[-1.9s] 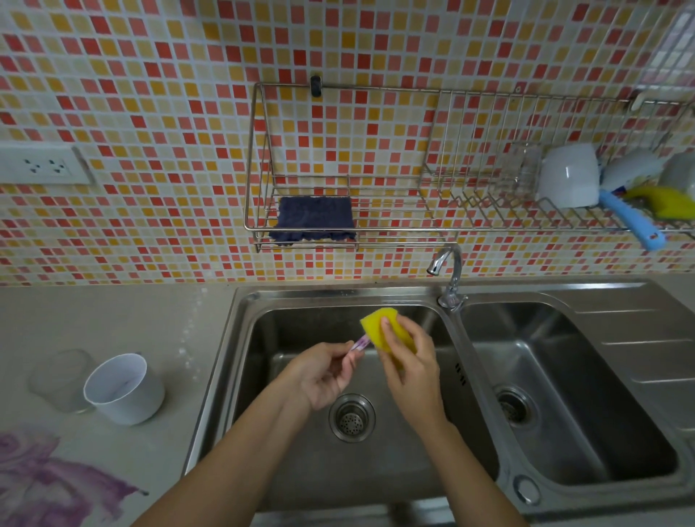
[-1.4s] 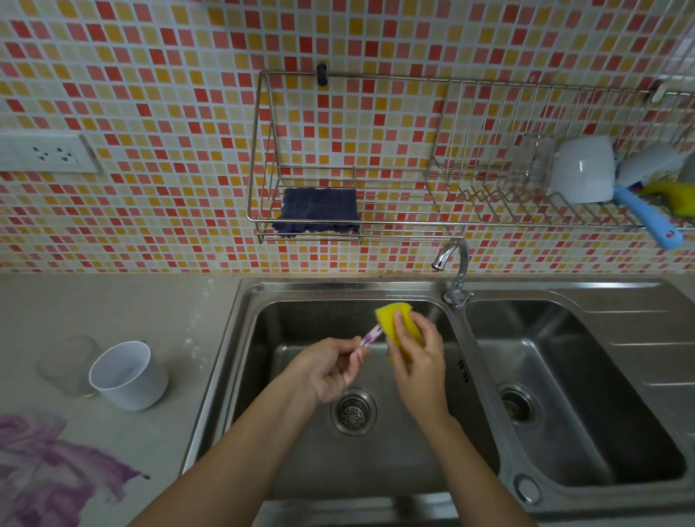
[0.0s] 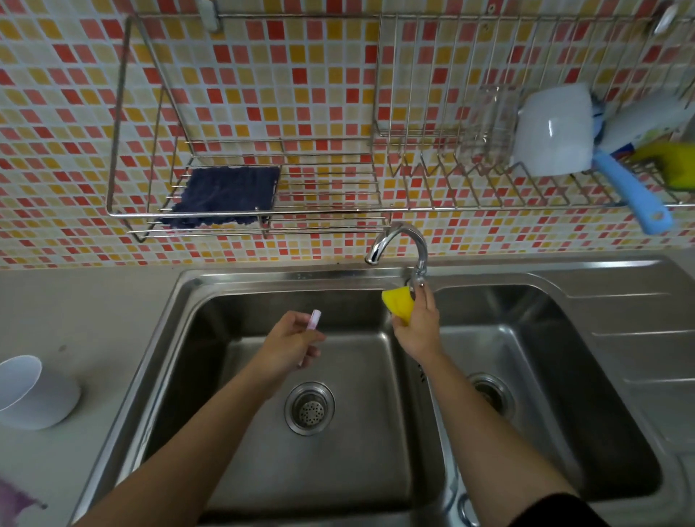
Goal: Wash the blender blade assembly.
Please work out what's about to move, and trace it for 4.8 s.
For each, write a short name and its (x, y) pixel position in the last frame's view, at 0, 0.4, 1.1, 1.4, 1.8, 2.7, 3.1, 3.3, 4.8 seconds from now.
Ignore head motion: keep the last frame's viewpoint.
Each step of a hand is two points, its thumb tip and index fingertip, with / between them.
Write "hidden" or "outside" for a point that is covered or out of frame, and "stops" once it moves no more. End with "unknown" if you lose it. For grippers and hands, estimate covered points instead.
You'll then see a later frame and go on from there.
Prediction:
yellow sponge: (399, 302) (400, 310) (396, 291) (378, 299) (389, 295) (391, 304) (395, 300) (384, 296) (392, 300)
small white blade assembly: (313, 323) (331, 317) (366, 299) (361, 312) (365, 304) (366, 290) (370, 301) stops
left hand: (323, 334)/(319, 324) (334, 329)/(336, 318) (367, 304)/(371, 301) (365, 305)/(369, 305) (355, 302)/(369, 307) (378, 289)/(377, 291) (367, 289)/(366, 293) (362, 291)/(364, 294) (360, 292)/(358, 319)
right hand: (395, 317)/(416, 281) (395, 322)/(414, 284) (389, 306)/(399, 274) (381, 314)/(386, 283) (387, 309)/(391, 283) (385, 320)/(399, 290) (390, 315)/(408, 285) (387, 312)/(400, 282) (377, 312)/(396, 281)

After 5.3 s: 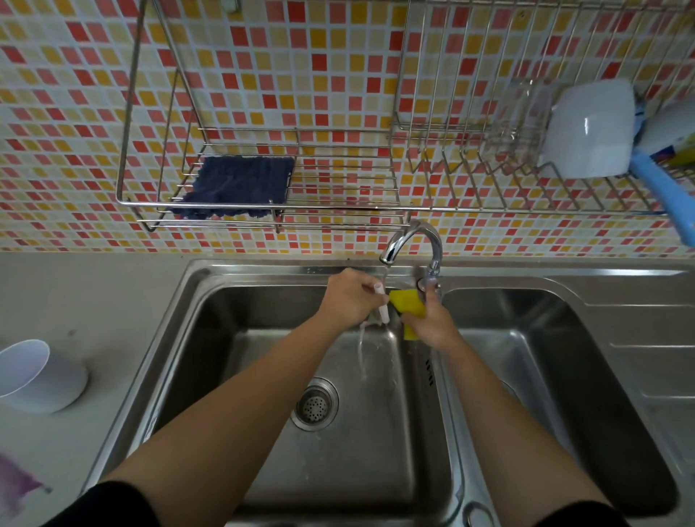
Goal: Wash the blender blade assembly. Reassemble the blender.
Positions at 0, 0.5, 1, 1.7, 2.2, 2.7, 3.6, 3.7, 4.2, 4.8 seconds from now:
yellow sponge: (407, 306) (400, 327) (367, 295) (316, 181) stops
small white blade assembly: (382, 303) (346, 331) (313, 323) (236, 304) (223, 345) outside (23, 366) (8, 368) hidden hidden
white blender body: (41, 377) (41, 377) (41, 377) (41, 377) (41, 377) (41, 377) (56, 377) (56, 375) (84, 338) (38, 353)
clear blender cup: hidden hidden outside outside outside outside outside outside outside (47, 361)
left hand: (385, 293)/(382, 292) (350, 330)/(345, 322) (313, 315)/(317, 317) (249, 308)/(248, 320) (221, 338)/(221, 315) outside (7, 372)/(31, 351) outside/(20, 335) outside/(1, 326) (41, 394)/(41, 343)
right hand: (404, 314)/(426, 279) (404, 315)/(402, 320) (376, 269)/(375, 280) (309, 180)/(326, 155) (272, 302)/(270, 293) (80, 395)/(96, 352) outside/(58, 350) outside/(59, 350) (37, 379)/(93, 327) (14, 383)/(31, 302)

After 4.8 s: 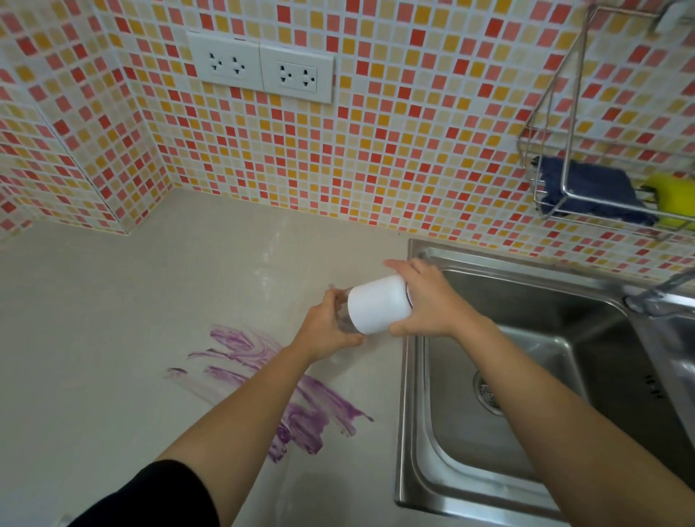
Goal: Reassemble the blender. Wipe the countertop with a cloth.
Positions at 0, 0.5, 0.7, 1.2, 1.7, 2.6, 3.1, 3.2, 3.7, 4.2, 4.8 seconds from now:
white blender body: (379, 303) (364, 293) (361, 298) (357, 309) stops
clear blender cup: (344, 310) (350, 327) (349, 332) hidden hidden hidden hidden hidden hidden hidden hidden
dark blue cloth: (592, 191) (592, 191) (592, 191) (592, 191) (592, 191) (607, 189) outside (637, 164) (191, 371) (196, 354) (157, 335)
left hand: (365, 338)/(346, 293) (367, 338)/(347, 300) (369, 337)/(346, 300) (307, 332)/(310, 288) (416, 192)/(430, 153) (582, 170)/(567, 164) (635, 110)/outside (558, 143)/(620, 95) (170, 365)/(184, 326) (222, 357)/(226, 324) (200, 334)/(194, 306)
right hand: (387, 327)/(384, 258) (365, 296)/(363, 254) (357, 302)/(368, 265) (352, 313)/(362, 280) (534, 173)/(523, 159) (593, 189)/(608, 182) outside (639, 158)/(660, 113) (233, 347)/(215, 335) (336, 368)/(337, 363) (386, 360)/(401, 336)

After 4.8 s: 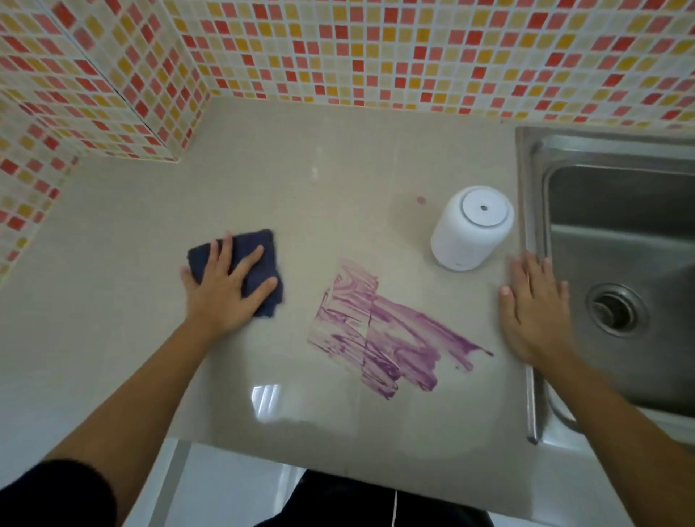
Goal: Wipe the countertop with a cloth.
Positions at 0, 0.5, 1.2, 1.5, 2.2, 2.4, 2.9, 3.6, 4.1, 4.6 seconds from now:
white blender body: (472, 228) (472, 228) (532, 117) (566, 122) (508, 122) (465, 127) (455, 129) stops
dark blue cloth: (237, 272) (275, 240) (328, 168) (436, 264) (369, 240) (326, 173) (310, 195) (330, 242) (218, 259) (225, 329)
left hand: (280, 268)/(267, 237) (292, 239)/(291, 220) (363, 171)/(363, 152) (445, 275)/(462, 265) (368, 238)/(383, 226) (344, 179)/(343, 161) (325, 196)/(324, 178) (342, 256)/(349, 239) (247, 256)/(239, 231) (255, 324)/(237, 299)
right hand: (507, 287)/(518, 256) (503, 286)/(517, 255) (492, 164)/(531, 116) (524, 165)/(562, 118) (476, 171)/(506, 122) (441, 167)/(469, 125) (428, 166)/(459, 128) (493, 284)/(506, 252) (506, 276)/(519, 248) (519, 361)/(526, 319)

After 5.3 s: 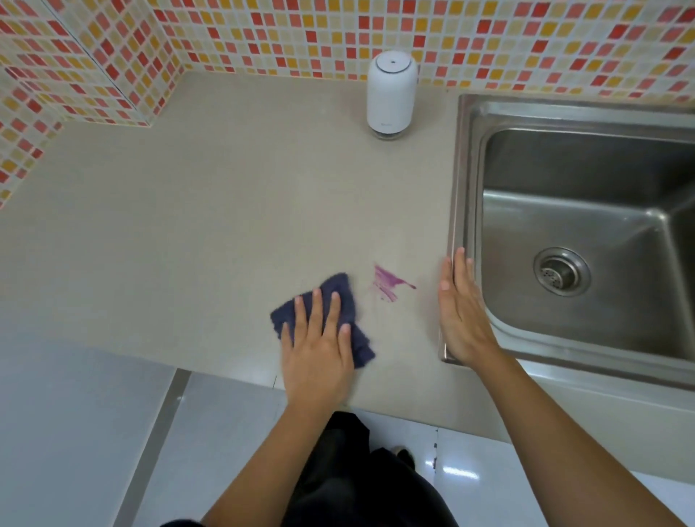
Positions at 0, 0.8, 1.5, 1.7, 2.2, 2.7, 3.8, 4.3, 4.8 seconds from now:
dark blue cloth: (323, 318) (379, 282) (367, 377) (330, 311) (228, 311) (173, 302) (304, 349) (352, 248) (338, 304)
left hand: (342, 324)/(331, 296) (402, 288)/(399, 263) (374, 383)/(370, 357) (365, 324)/(354, 298) (250, 302)/(243, 279) (188, 285)/(184, 268) (308, 367)/(329, 353) (367, 268)/(379, 249) (358, 314)/(360, 293)
right hand: (444, 276)/(456, 248) (447, 272)/(454, 249) (472, 369)/(472, 323) (470, 368)/(472, 322) (399, 349)/(405, 300) (362, 329)/(379, 289) (439, 311)/(462, 279) (446, 316)/(460, 280) (587, 376)/(585, 337)

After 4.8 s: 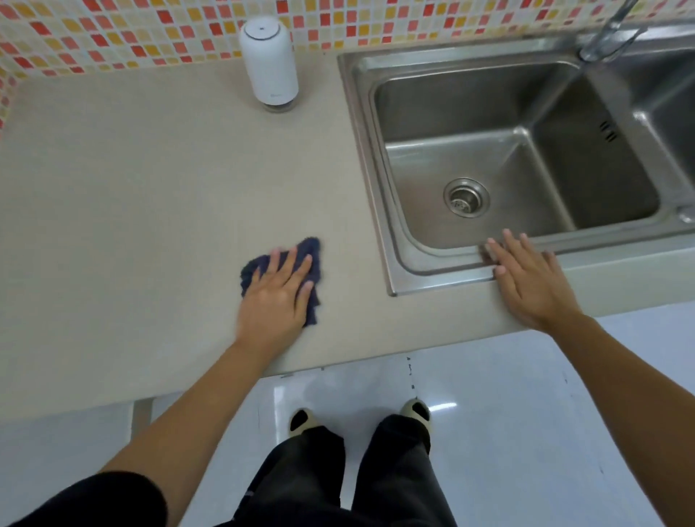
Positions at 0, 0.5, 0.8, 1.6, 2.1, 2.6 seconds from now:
dark blue cloth: (283, 279) (394, 326) (474, 241) (518, 36) outside outside
left hand: (306, 281)/(302, 263) (425, 313)/(402, 310) (511, 244)/(479, 202) (480, 30)/(469, 30) outside outside
right hand: (503, 266)/(494, 238) (503, 266)/(490, 237) (520, 201)/(492, 210) outside outside outside

